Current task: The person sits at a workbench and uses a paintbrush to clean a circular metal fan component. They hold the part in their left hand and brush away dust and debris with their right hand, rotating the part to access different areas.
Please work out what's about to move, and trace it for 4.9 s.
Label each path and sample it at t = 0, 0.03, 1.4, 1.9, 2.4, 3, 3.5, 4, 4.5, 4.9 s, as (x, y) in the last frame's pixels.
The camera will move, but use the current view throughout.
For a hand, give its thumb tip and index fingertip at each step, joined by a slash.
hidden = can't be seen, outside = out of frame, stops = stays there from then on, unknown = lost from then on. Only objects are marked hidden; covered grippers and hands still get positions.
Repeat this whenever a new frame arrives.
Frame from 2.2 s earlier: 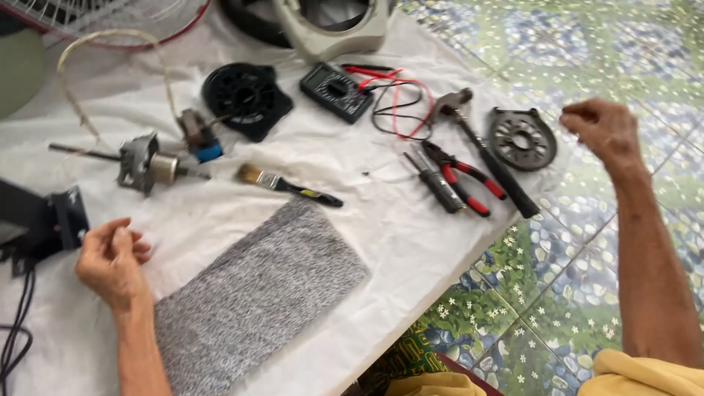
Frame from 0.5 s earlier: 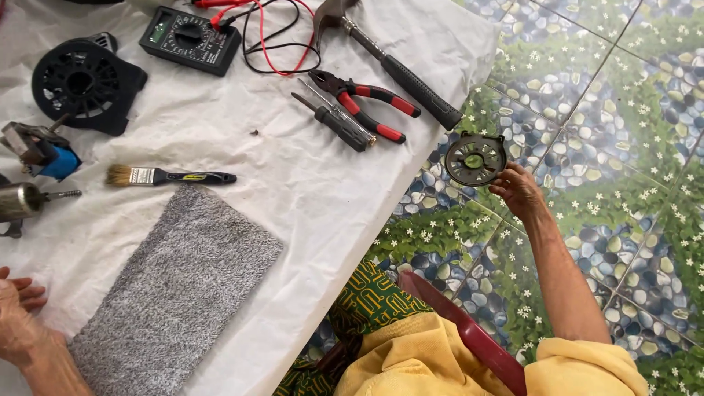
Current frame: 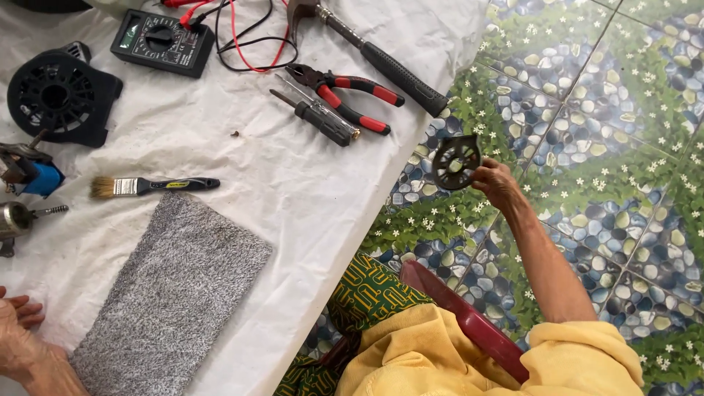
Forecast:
round slotted metal fan motor cover: (455, 164) (451, 166) (423, 243) (427, 259) (434, 244) (340, 175) (310, 179) (310, 179) (312, 173) (313, 170)
black-handled paintbrush: (154, 186) (154, 186) (154, 186) (154, 186) (154, 186) (154, 186) (145, 175) (147, 171) (242, 130) (263, 137)
right hand: (472, 176)/(468, 163) (468, 177)/(465, 166) (434, 242)/(431, 241) (424, 253)/(426, 246) (441, 236)/(438, 230) (356, 150)/(342, 140) (179, 170)/(171, 155) (185, 177)/(168, 161) (269, 138)/(276, 130) (297, 136)/(292, 123)

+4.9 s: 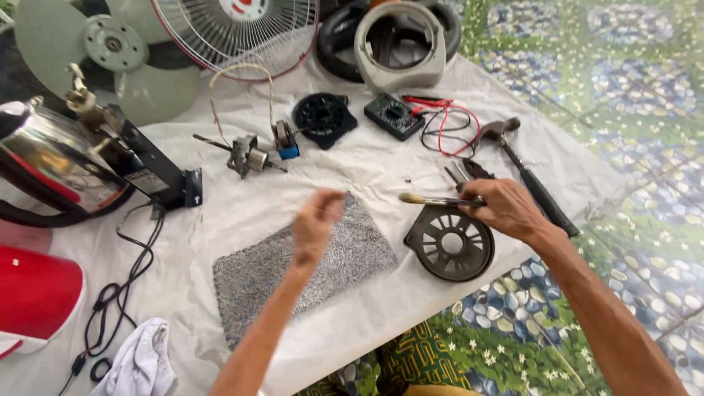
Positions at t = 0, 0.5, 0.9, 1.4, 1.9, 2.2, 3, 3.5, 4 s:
round slotted metal fan motor cover: (451, 242) (548, 289) (577, 337) (546, 350) (517, 346) (515, 346) (511, 344) stops
black-handled paintbrush: (442, 201) (596, 252) (627, 304) (634, 331) (564, 352) (567, 352) (590, 351) (567, 345) (599, 339)
left hand: (339, 202)/(343, 193) (529, 301)/(526, 265) (583, 358)/(573, 328) (542, 355)/(537, 338) (506, 347)/(510, 336) (506, 347)/(506, 332) (506, 345)/(501, 328) (506, 345)/(505, 329) (499, 336)/(501, 327)
right hand: (462, 212)/(462, 202) (584, 277)/(585, 268) (613, 327)/(613, 321) (630, 358)/(637, 342) (595, 379)/(577, 357) (585, 371)/(579, 346) (607, 348)/(607, 336) (585, 354)/(579, 338) (614, 344)/(607, 339)

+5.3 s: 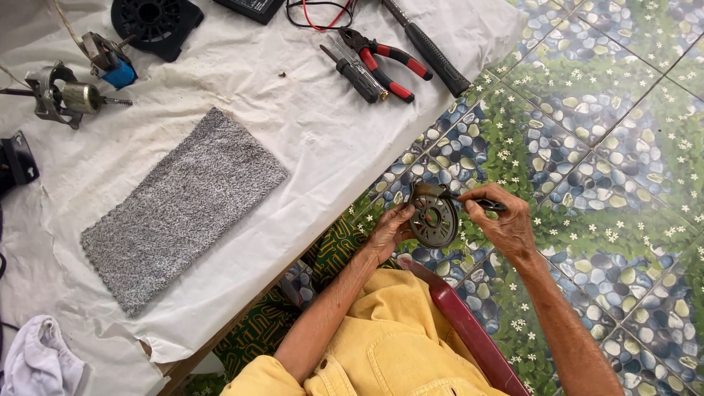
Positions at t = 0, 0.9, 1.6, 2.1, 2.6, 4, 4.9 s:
black-handled paintbrush: (461, 198) (454, 201) (456, 196) (479, 190) (475, 191) (482, 195) (473, 194)
left hand: (412, 208)/(418, 201) (413, 207)/(417, 201) (413, 208)/(418, 200) (413, 210)/(418, 199) (413, 209)/(417, 199) (422, 220)/(428, 208) (420, 212)/(425, 201)
right hand: (470, 197)/(462, 196) (461, 201)/(456, 202) (468, 199)/(462, 200) (493, 185)/(483, 187) (483, 192)/(476, 193) (487, 207)/(483, 197) (480, 197)/(478, 194)

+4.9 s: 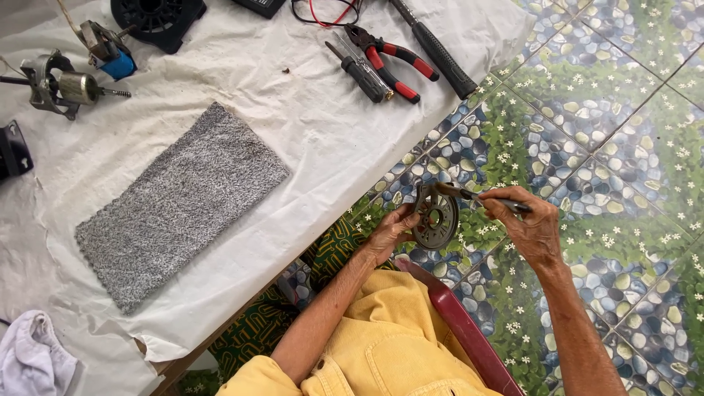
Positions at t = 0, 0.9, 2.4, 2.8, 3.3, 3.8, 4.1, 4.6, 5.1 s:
round slotted metal fan motor cover: (436, 217) (434, 213) (430, 209) (431, 211) (432, 213) (422, 217) (420, 217) stops
black-handled paintbrush: (479, 197) (466, 201) (460, 215) (464, 206) (468, 201) (467, 201) (472, 200) (473, 204) (467, 209)
left hand: (423, 214)/(427, 202) (414, 208)/(421, 198) (408, 207)/(412, 198) (412, 208)/(416, 197) (412, 208)/(418, 198) (423, 216)/(419, 203) (425, 217)/(419, 205) (421, 216)/(416, 204) (427, 219)/(416, 208)
right hand: (485, 200)/(484, 197) (487, 194)/(477, 196) (472, 209)/(466, 211) (478, 202)/(471, 203) (486, 196)/(477, 198) (477, 202)/(475, 201) stops

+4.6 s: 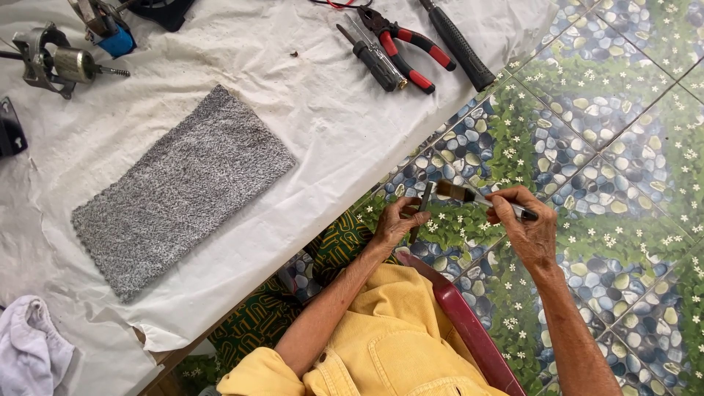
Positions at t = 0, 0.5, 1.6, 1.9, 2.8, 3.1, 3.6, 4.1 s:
round slotted metal fan motor cover: (421, 212) (420, 212) (420, 214) (427, 209) (437, 206) (438, 206) (436, 211) (432, 210)
black-handled paintbrush: (484, 201) (478, 206) (479, 205) (495, 194) (505, 191) (505, 192) (497, 194) (496, 190)
left hand: (427, 210)/(422, 198) (433, 214)/(421, 201) (436, 216)/(425, 195) (438, 216)/(428, 197) (437, 220)/(434, 201) (437, 220)/(434, 201) (438, 219)/(436, 199) (433, 214)/(430, 198)
right hand: (495, 197)/(489, 199) (492, 200)/(485, 201) (490, 198)/(484, 200) (509, 189)/(504, 191) (527, 185)/(519, 186) (523, 186)/(516, 188) (515, 187)/(508, 190) (503, 191)/(501, 191)

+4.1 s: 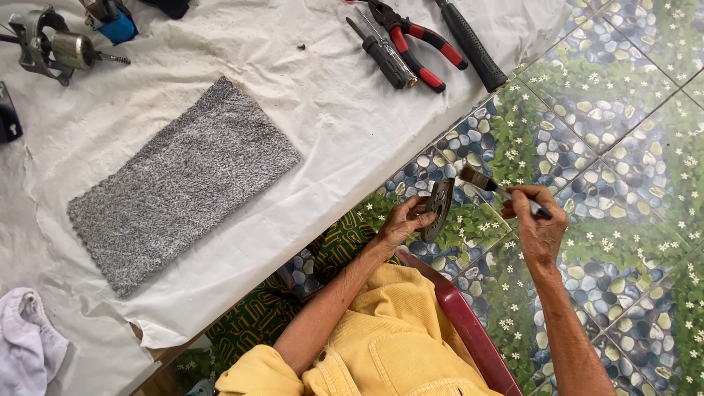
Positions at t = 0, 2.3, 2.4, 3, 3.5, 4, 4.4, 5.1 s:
round slotted metal fan motor cover: (437, 209) hidden hidden hidden (421, 177) (433, 198) stops
black-handled paintbrush: (504, 191) hidden hidden hidden (481, 164) (494, 187) (489, 192) (484, 202)

